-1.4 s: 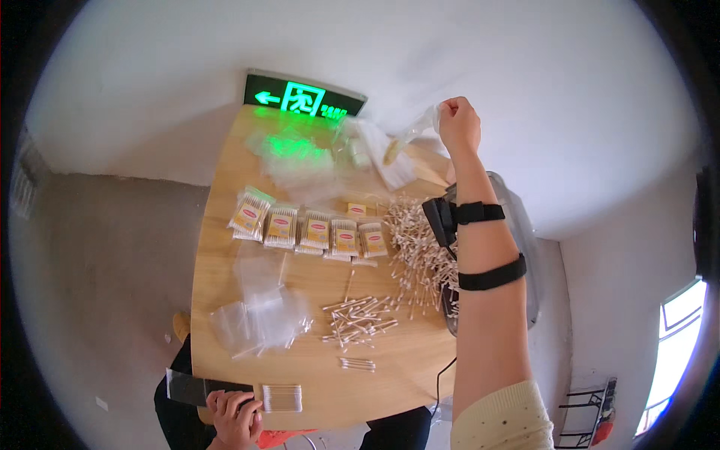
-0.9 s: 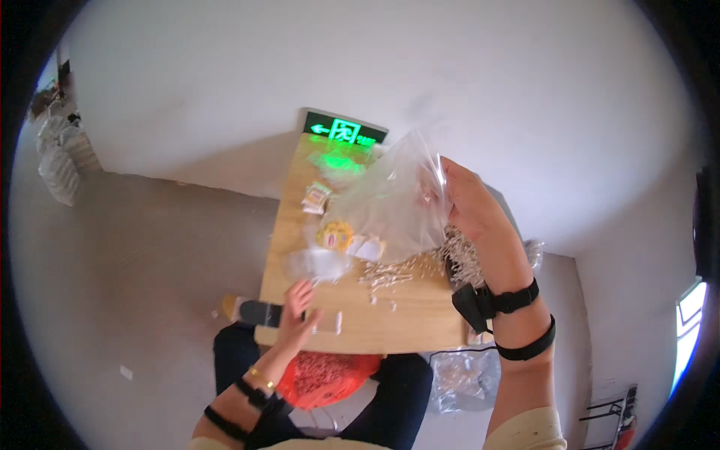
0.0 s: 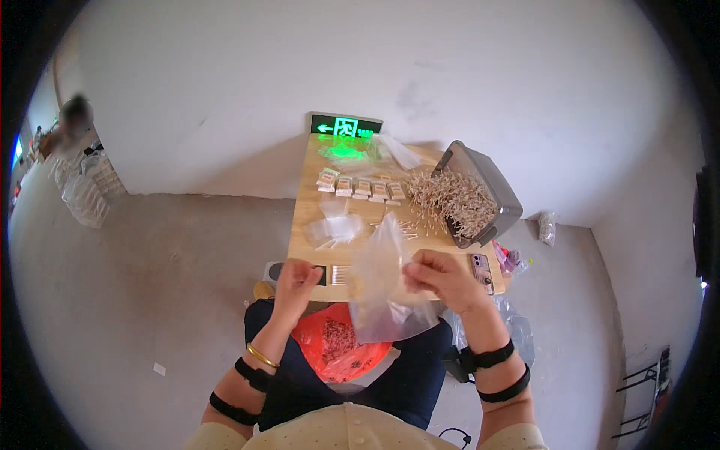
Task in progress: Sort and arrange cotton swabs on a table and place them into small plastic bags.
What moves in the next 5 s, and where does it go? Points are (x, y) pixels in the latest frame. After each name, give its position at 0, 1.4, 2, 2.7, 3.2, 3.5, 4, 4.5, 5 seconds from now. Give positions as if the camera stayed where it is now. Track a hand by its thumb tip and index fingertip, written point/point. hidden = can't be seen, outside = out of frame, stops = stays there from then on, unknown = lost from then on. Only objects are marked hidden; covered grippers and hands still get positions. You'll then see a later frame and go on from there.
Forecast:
large clear plastic bag: (385, 287) (386, 346) (408, 334) (398, 321) (338, 311) (281, 320) (287, 348) (293, 348) (325, 346)
bunch of yellow labels: hidden hidden (363, 308) (350, 287) (368, 282) (356, 260) (329, 252) (328, 253) (319, 240)
left hand: (314, 267)/(310, 269) (408, 334)/(399, 334) (451, 387)/(446, 377) (331, 292)/(343, 295) (274, 309)/(283, 308) (229, 317)/(242, 312) (224, 323)/(235, 315) (229, 312)/(245, 307) (267, 286)/(286, 284)
right hand: (411, 261)/(404, 269) (386, 332)/(381, 322) (367, 314)/(375, 297) (360, 292)/(364, 283) (371, 283)/(378, 282) (356, 257)/(357, 261) (329, 251)/(342, 248) (327, 252)/(341, 247) (355, 294)/(340, 302)

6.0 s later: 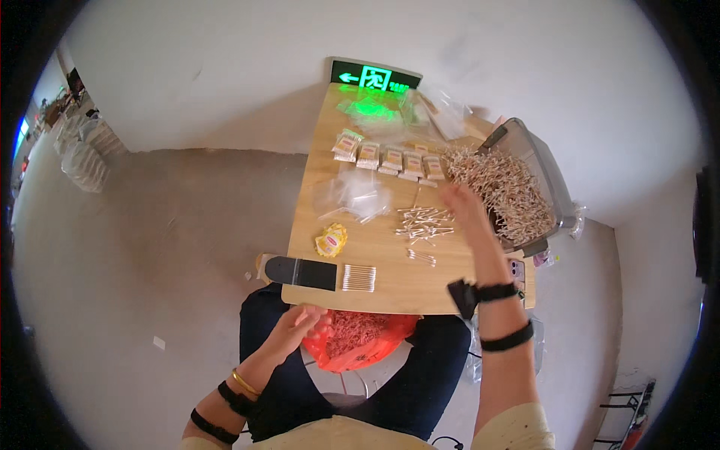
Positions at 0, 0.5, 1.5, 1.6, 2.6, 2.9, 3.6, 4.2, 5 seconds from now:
single yellow label: hidden hidden (363, 276) (362, 276) hidden hidden (355, 279) (316, 272) (308, 272)
row of cotton swabs: (359, 278) (359, 278) (359, 278) (359, 278) hidden hidden (356, 279) (317, 272) (309, 272)
left hand: (317, 312)/(324, 313) (293, 288)/(290, 270) (342, 299)/(341, 288) (341, 300)/(341, 289) (352, 279)/(358, 264) (351, 294)/(335, 259) (320, 280)/(309, 263) (299, 272)/(292, 272) (297, 271)/(292, 274)
right hand: (443, 189)/(443, 192) (330, 243)/(342, 232) (368, 275)/(379, 277) (367, 275)/(378, 278) (345, 300)/(370, 268) unknown

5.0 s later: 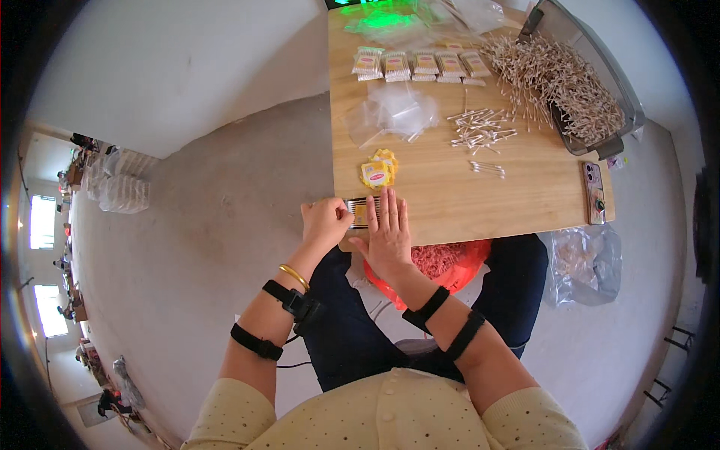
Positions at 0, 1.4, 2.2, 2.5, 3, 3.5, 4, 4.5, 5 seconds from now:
single yellow label: (361, 213) (346, 215) (338, 216) stops
row of cotton swabs: (361, 213) (348, 215) (339, 216) stops
row of cotton swabs: (487, 169) (487, 169) (487, 169) (484, 170) (485, 174) (474, 193) stops
left hand: (349, 215)/(344, 220) (349, 210)/(333, 205) (339, 203)/(313, 190) (474, 222)/(466, 188) (488, 211)/(478, 171) (472, 229)/(462, 188) (480, 209)/(467, 168) (474, 213)/(467, 172) (467, 221)/(465, 181)
right hand: (353, 238)/(370, 197) (348, 243)/(367, 198) (467, 193)/(477, 177) (495, 169)/(498, 163) (477, 151)/(476, 142) (478, 166)/(480, 160) (494, 183)/(493, 173) (490, 187)/(492, 184) (487, 170)/(490, 164)

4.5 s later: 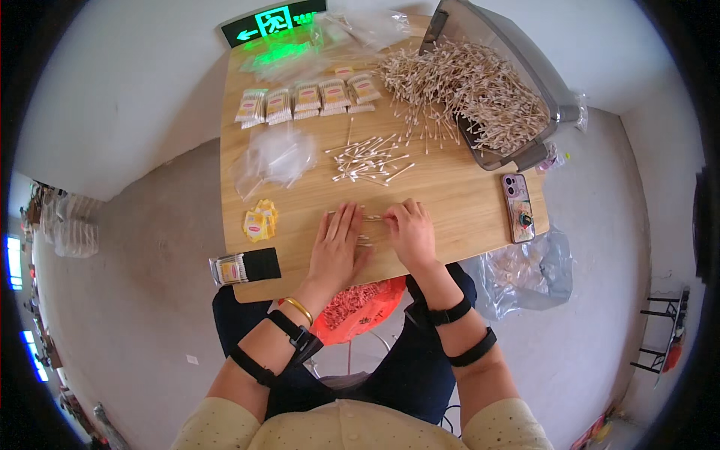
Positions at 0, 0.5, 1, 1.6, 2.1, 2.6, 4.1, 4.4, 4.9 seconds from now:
row of cotton swabs: (358, 237) (360, 233) (359, 233) (363, 232) (363, 232) hidden (365, 227) (365, 229) (350, 224)
right hand: (388, 220)/(389, 216) (381, 202)/(384, 197) (375, 211)/(373, 207) (370, 206)/(369, 201) (402, 188)/(399, 181) (370, 178)/(374, 175) (378, 199)/(377, 191) (390, 198)/(384, 186) (362, 208)/(363, 188)

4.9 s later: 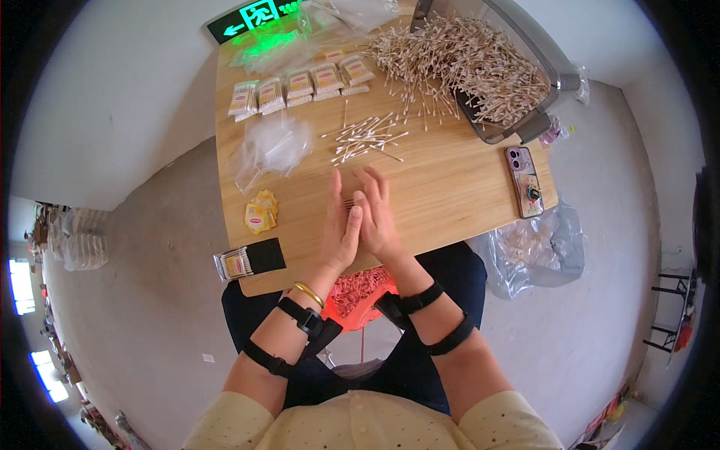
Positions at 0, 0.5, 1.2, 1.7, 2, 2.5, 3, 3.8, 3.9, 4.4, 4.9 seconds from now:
left hand: (353, 205)/(330, 172) (378, 250)/(361, 204) (347, 231)/(317, 191) (353, 244)/(355, 219) (353, 244)/(357, 221) (354, 244)/(356, 221) (353, 240)/(353, 210) unknown
right hand: (363, 191)/(363, 170) (415, 197)/(409, 184) (383, 238)/(383, 217) (366, 260)/(368, 226) (365, 260)/(369, 227) (365, 257)/(370, 226) (363, 246)/(368, 215) (365, 231)/(371, 200) (365, 231)/(370, 201) (362, 217)/(368, 192) (359, 227)/(373, 187)

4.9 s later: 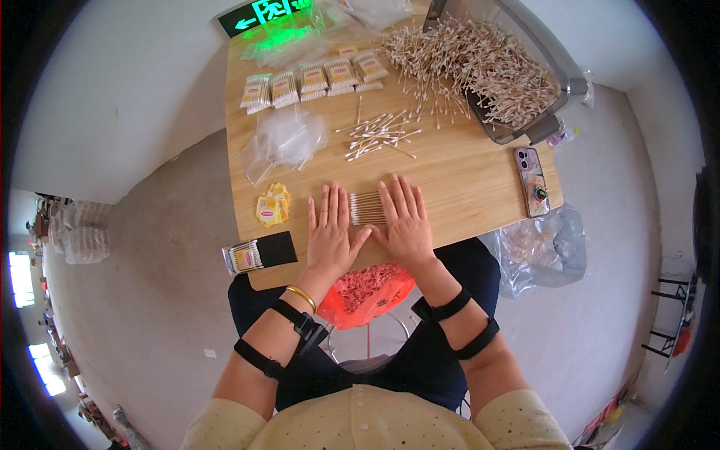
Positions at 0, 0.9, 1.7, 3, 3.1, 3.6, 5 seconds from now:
single yellow label: (244, 258) (244, 258) (244, 258) (244, 258) (244, 258) (258, 252) (261, 250)
row of cotton swabs: (245, 258) (245, 258) (245, 258) (245, 258) (245, 258) (261, 251) (262, 250)
row of cotton swabs: (367, 208) (371, 206) (366, 209) (351, 221) (340, 224) (286, 245) (276, 247)
small clear plastic bag: (238, 259) (238, 259) (238, 259) (238, 259) (238, 259) (255, 252) (258, 251)
right hand: (370, 222)/(385, 183) (373, 224)/(380, 181) (365, 229)/(382, 179) (344, 238)/(354, 195) (337, 243)/(346, 199) (288, 261)/(290, 221) (282, 270)/(294, 227)

